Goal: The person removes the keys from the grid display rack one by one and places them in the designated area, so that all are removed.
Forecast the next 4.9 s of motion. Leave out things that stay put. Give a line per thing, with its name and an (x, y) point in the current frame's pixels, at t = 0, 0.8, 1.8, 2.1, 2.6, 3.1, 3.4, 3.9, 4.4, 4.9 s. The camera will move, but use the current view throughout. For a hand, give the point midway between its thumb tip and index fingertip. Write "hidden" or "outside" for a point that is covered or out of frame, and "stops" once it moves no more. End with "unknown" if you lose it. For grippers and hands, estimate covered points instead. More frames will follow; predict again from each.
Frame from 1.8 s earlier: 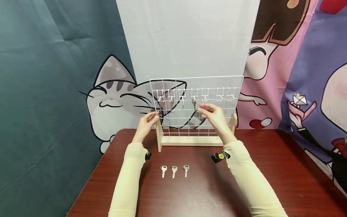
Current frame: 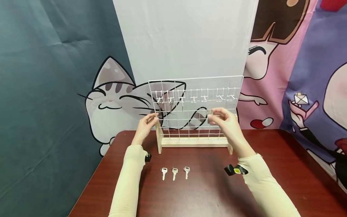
silver key: (210, 115) (210, 145) (200, 167) (199, 170) stops
right hand: (209, 114) (209, 142) (199, 166) (199, 169) (199, 170) (199, 170) (199, 170) (200, 171) (200, 171) (214, 157)

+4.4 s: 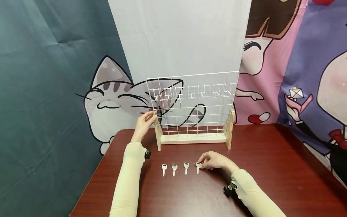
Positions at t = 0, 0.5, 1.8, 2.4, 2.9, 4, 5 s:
silver key: (180, 102) (180, 102) (180, 102) (180, 102) (180, 102) (185, 102) (207, 117)
right hand: (199, 166) (212, 152) (194, 111) (183, 104) (178, 103) (185, 101) (206, 115)

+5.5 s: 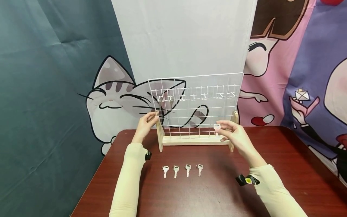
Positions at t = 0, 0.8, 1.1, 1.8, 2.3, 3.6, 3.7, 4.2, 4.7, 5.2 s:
silver key: (217, 130) (216, 163) (214, 167) (213, 169) stops
right hand: (215, 127) (214, 161) (213, 166) (212, 169) (212, 168) (214, 171) (214, 171) (216, 164) (210, 141) (197, 124)

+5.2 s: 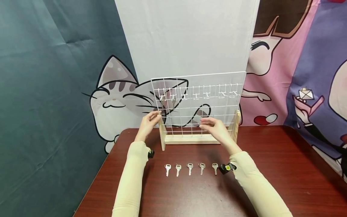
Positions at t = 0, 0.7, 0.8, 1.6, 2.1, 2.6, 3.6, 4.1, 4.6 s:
silver key: (173, 102) (173, 102) (173, 102) (174, 104) (173, 106) (179, 106) (214, 116) (229, 120) (236, 124)
right hand: (200, 123) (178, 108) (177, 108) (173, 104) (172, 104) (177, 103) (213, 114) (229, 117) (235, 123)

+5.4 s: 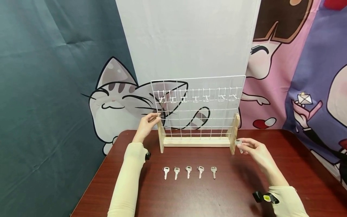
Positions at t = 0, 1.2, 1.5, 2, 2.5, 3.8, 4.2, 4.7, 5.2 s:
silver key: (239, 145) (232, 171) stops
right hand: (238, 143) (233, 171) (232, 171) (234, 171) (233, 166) (195, 118) (185, 114) (173, 110) (165, 107)

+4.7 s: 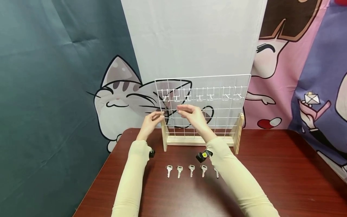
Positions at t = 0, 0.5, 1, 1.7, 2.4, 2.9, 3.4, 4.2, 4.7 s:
silver key: (166, 104) (166, 104) (166, 105) (165, 105) (163, 107) (172, 110) (191, 110) (232, 109) (249, 114)
right hand: (177, 109) (169, 106) (163, 103) (164, 103) (164, 103) (171, 108) (190, 109) (232, 107) (248, 111)

